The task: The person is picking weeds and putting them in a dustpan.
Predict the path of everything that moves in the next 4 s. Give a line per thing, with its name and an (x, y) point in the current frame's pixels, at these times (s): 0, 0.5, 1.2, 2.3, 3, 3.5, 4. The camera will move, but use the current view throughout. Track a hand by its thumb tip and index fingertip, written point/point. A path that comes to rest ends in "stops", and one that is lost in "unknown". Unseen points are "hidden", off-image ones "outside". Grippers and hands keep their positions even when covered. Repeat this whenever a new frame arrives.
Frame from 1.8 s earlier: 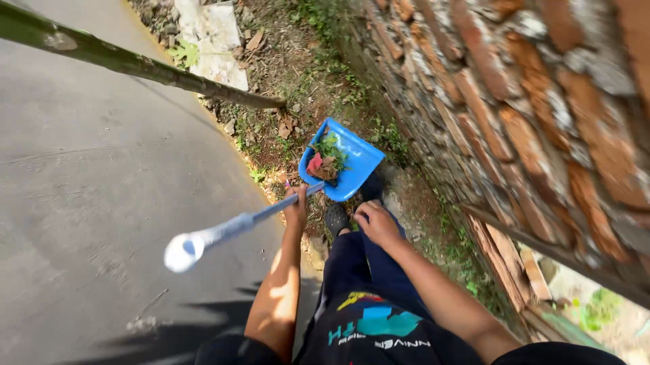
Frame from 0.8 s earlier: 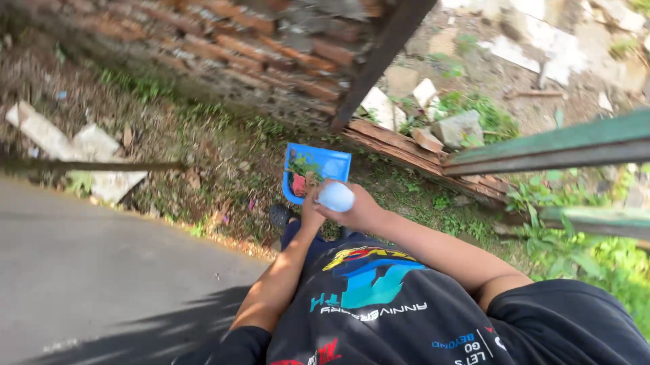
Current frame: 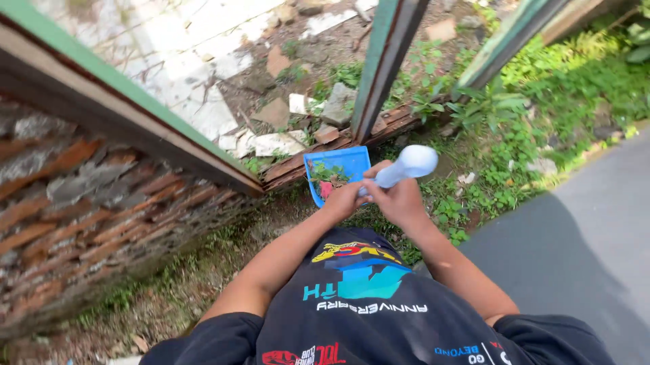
blue long-handled dustpan: (338, 174) (414, 148) (482, 3) (410, 6) outside outside (496, 10)
bunch of weeds and debris with red scrap: (328, 180) (406, 150) (476, 14) (417, 14) hidden hidden hidden
left hand: (369, 203)/(370, 188) (384, 189)/(387, 172) (396, 151)/(391, 141) (406, 151)/(401, 143) (405, 152)/(400, 145) (403, 155)/(397, 147) (472, 103)/(469, 67)
right hand: (366, 183)/(371, 178) (521, 127)/(533, 121) (512, 22)/(516, 15) (456, 117)/(457, 91) (485, 115)/(471, 95) (477, 120)/(486, 95) (517, 90)/(493, 90)

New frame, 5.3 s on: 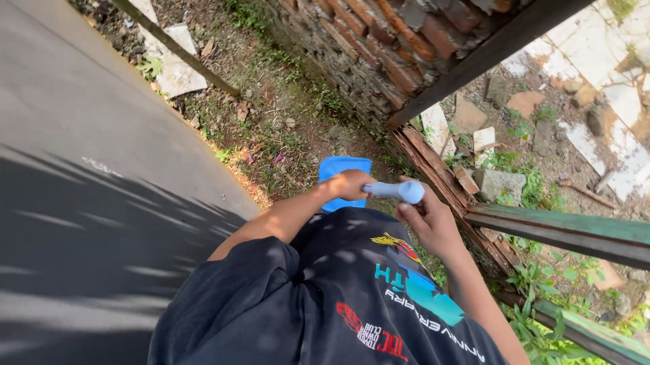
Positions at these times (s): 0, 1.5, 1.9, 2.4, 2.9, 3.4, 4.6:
blue long-handled dustpan: (344, 180) (271, 158) (256, 139) (271, 144) (272, 153) (274, 160) (271, 165)
small brown stone: hidden (349, 134) (349, 134) (349, 134) (319, 123) hidden (272, 151)
left hand: (368, 197)/(375, 195) (273, 197)/(270, 188) (261, 178)/(253, 172) (269, 179)/(272, 178) (266, 180)/(270, 180) (267, 183)/(271, 182) (267, 187)/(272, 186)
right hand: (403, 207)/(403, 182) (302, 138)/(297, 137) (315, 131)/(315, 130) (297, 124)/(301, 120) (294, 123)/(301, 120) (275, 151)/(270, 153) (263, 189)/(268, 184)

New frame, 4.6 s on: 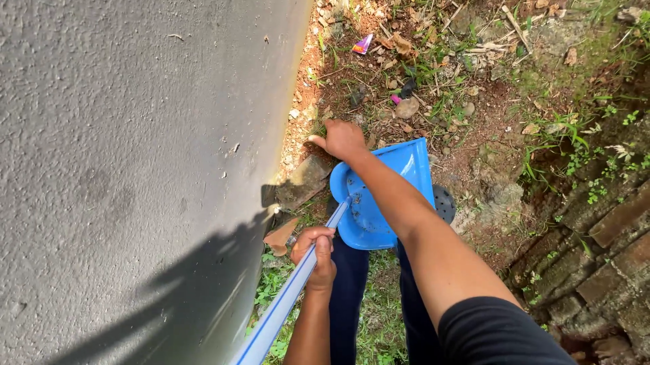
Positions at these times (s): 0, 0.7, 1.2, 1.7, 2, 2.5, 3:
blue long-handled dustpan: (384, 195) (392, 197) (386, 177) (386, 170) (392, 172) (410, 174) (407, 169)
thin green weed sprig: (319, 129) (319, 129) (324, 114) (311, 109) (341, 127) (405, 158) (392, 150)
small green weed tuft: (422, 76) (422, 76) (422, 76) (422, 76) (422, 76) (417, 69) (443, 85)
left hand: (323, 234)/(331, 231) (315, 246)/(324, 240) (320, 249)/(328, 242) (322, 245)/(332, 241) (325, 241)/(335, 236) (345, 235)/(354, 230) (333, 234)/(346, 229)
right hand: (311, 135)/(328, 132) (366, 167)/(377, 166) (325, 118)/(332, 120) (312, 122)/(311, 120) (338, 132)/(341, 128) (410, 79)/(433, 54) (450, 76)/(449, 82)

